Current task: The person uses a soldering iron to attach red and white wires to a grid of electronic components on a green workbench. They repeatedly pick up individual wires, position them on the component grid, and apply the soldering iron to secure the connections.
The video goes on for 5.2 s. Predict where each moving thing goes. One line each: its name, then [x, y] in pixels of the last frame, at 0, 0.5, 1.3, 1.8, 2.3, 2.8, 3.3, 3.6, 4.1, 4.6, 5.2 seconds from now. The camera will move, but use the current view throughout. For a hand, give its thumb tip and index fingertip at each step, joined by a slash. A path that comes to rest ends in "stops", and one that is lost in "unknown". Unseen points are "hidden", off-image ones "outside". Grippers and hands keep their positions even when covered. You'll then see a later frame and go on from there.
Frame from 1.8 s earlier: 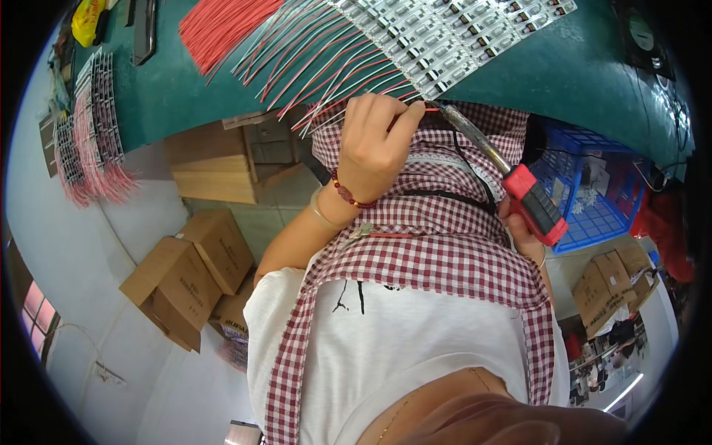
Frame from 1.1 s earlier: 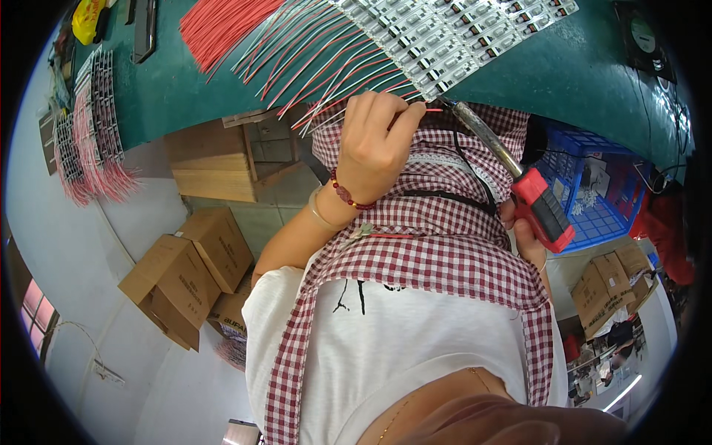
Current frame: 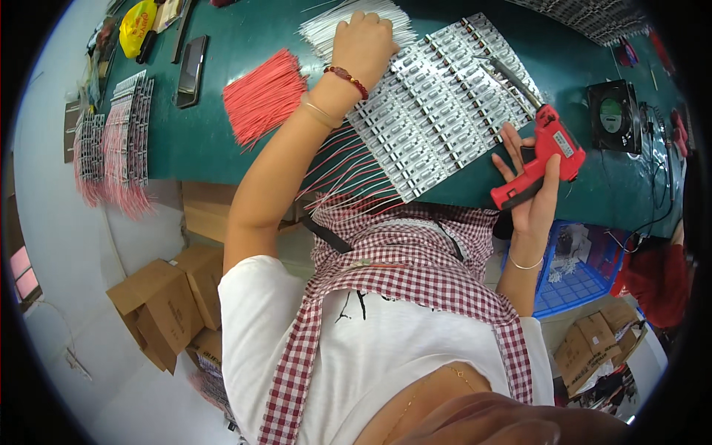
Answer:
red soldering gun: [552, 142] [551, 150] [531, 156] [553, 195] [558, 186] [541, 202] [476, 182] [471, 191] [478, 194] [481, 198] [482, 209]
white component grid panel: [436, 106] [436, 106] [420, 134] [434, 156] stops
small bunch of white wires: hidden [376, 42] [347, 176] [322, 79] [349, 94] [331, 160] [325, 163] [324, 165] [325, 164] [324, 164] [329, 169]
left hand: [393, 43]/[384, 38] [385, 46]/[386, 43] [365, 192]/[372, 182] [318, 74]/[330, 60] [345, 79]/[358, 79] [354, 148]/[362, 140] [354, 158]/[365, 137] [354, 159]/[364, 136] [355, 159]/[364, 137] [358, 164]/[368, 141] [363, 162]/[371, 143]
right hand: [558, 153]/[527, 140] [556, 161]/[525, 149] [537, 170]/[508, 158] [557, 205]/[529, 189] [563, 200]/[532, 182] [548, 222]/[515, 197] [466, 205]/[462, 232] [454, 219]/[455, 230] [457, 226]/[457, 224] [465, 227]/[465, 206] [457, 235]/[465, 229]

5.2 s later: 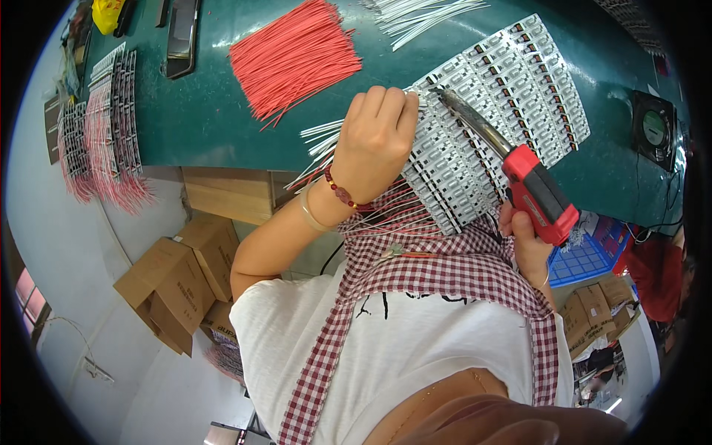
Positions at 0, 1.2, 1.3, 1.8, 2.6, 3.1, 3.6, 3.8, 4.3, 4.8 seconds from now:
red soldering gun: [531, 184] [527, 193] [524, 192] [539, 199] [536, 204] [525, 207] [538, 215] [525, 209] [537, 214] [524, 215]
small bunch of white wires: [358, 126] [366, 136] [366, 136] [366, 133] [370, 141] [378, 151] [376, 150] [375, 150] [373, 149] [383, 158]
left hand: [402, 118]/[415, 95] [409, 132]/[422, 110] [410, 131]/[423, 109] [409, 126]/[420, 106] [413, 134]/[428, 113] [419, 147]/[434, 126] [417, 146]/[431, 125] unknown
right hand: [508, 212]/[507, 198] [505, 220]/[507, 201] [503, 218]/[504, 208] [521, 231]/[518, 191] [515, 237]/[516, 200] [504, 235]/[508, 222] [516, 244]/[510, 226] [500, 231]/[503, 216] [513, 244]/[513, 216] [502, 238]/[504, 227]

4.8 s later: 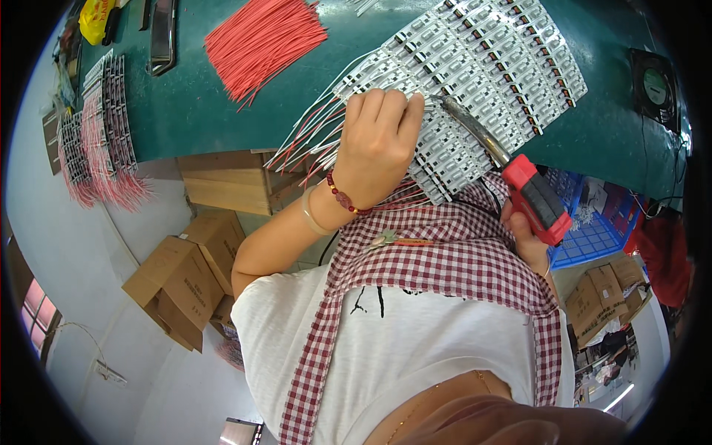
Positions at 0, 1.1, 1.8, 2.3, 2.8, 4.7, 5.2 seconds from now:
red soldering gun: [526, 187] [541, 195] [536, 200] [529, 202] [527, 201] [528, 214] [533, 217]
small bunch of white wires: [363, 130] [360, 132] [369, 139] [376, 146] [375, 147] [391, 160] [391, 163]
left hand: [404, 121]/[420, 99] [405, 121]/[418, 98] [411, 128]/[424, 106] [416, 137]/[432, 115] [417, 136]/[432, 116] [427, 150]/[444, 132] [428, 153]/[446, 135]
right hand: [503, 213]/[506, 202] [517, 228]/[511, 211] [511, 227]/[507, 213] [505, 228]/[506, 213] [504, 225]/[506, 213] [506, 239]/[506, 227] [516, 243]/[509, 226]

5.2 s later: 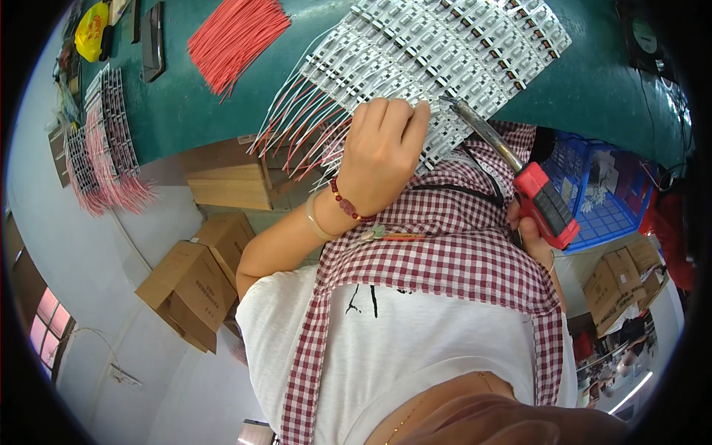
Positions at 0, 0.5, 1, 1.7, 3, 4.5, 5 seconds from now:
red soldering gun: [536, 192] [530, 195] [529, 193] [539, 196] [536, 201] [554, 192] [564, 167]
small bunch of white wires: [370, 139] [375, 142] [373, 139] [374, 141] [380, 144] [383, 137] [356, 131]
left hand: [410, 127]/[425, 105] [417, 130]/[432, 111] [415, 126]/[428, 108] [412, 129]/[427, 109] [420, 131]/[433, 116] [420, 129]/[430, 113] [389, 112]/[388, 108]
right hand: [518, 222]/[512, 205] [511, 220]/[510, 211] [509, 216]/[510, 207] [517, 222]/[514, 209] [514, 225]/[510, 213] [539, 221]/[528, 180] [559, 197]/[535, 156]

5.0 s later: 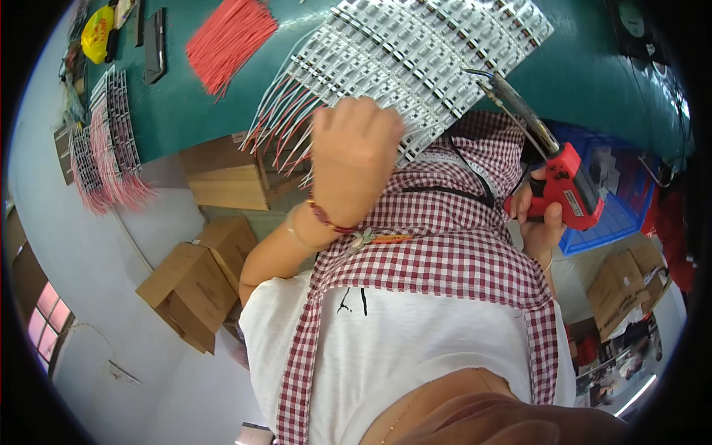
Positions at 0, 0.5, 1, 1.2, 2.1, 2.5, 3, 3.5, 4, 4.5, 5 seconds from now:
red soldering gun: [565, 178] [595, 153] [594, 129] [599, 134] [596, 131] [609, 137] [514, 87] [494, 100] [505, 101] [504, 118] [511, 126]
small bunch of red wires: hidden hidden hidden [234, 30] [190, 43] [221, 54] [283, 84] [290, 86] [288, 85] [296, 92] [297, 92]
left hand: [388, 120]/[387, 116] outside [259, 24]/[252, 15] [250, 20]/[245, 17] [193, 39]/[198, 19] [239, 36]/[247, 25] [318, 62]/[327, 39] [329, 61]/[335, 40] [328, 62]/[334, 43] [338, 73]/[344, 50] [338, 71]/[345, 50]
right hand: [560, 209]/[536, 166] [595, 182]/[561, 140] [601, 158]/[561, 117] [603, 164]/[564, 121] [601, 160]/[559, 116] [611, 180]/[562, 116] [511, 129]/[486, 103] [472, 138]/[473, 135] [488, 146]/[482, 115] [489, 158]/[481, 132] [487, 167]/[487, 131]

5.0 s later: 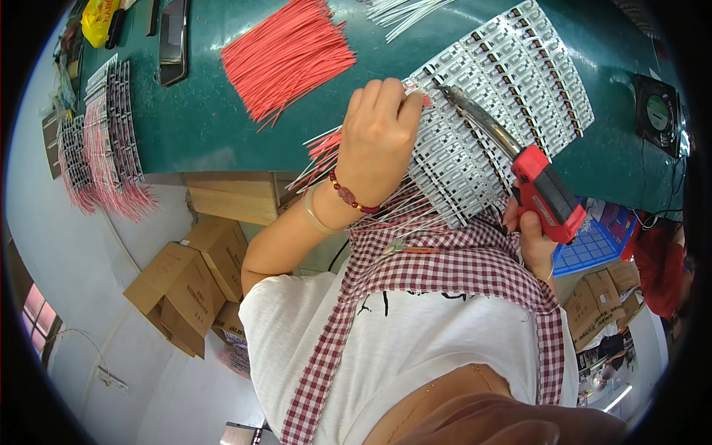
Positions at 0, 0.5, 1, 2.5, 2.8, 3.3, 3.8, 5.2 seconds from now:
red soldering gun: [538, 182] [527, 175] [544, 183] [536, 185] [539, 188] [534, 189] [528, 189] [534, 196]
small bunch of red wires: [365, 126] [366, 125] [366, 126] [374, 133] [374, 132] [380, 141] [383, 143] [387, 150]
left hand: [407, 113]/[419, 96] [406, 112]/[420, 95] [407, 111]/[420, 96] [413, 118]/[426, 103] [413, 116]/[423, 103] [415, 128]/[433, 113] [416, 128]/[433, 114] [423, 135]/[438, 120]
right hand: [520, 216]/[516, 179] [509, 204]/[503, 199] [529, 218]/[515, 201] [513, 217]/[511, 186] [522, 221]/[516, 180] [520, 219]/[510, 199] [513, 220]/[507, 191] [522, 227]/[512, 197]

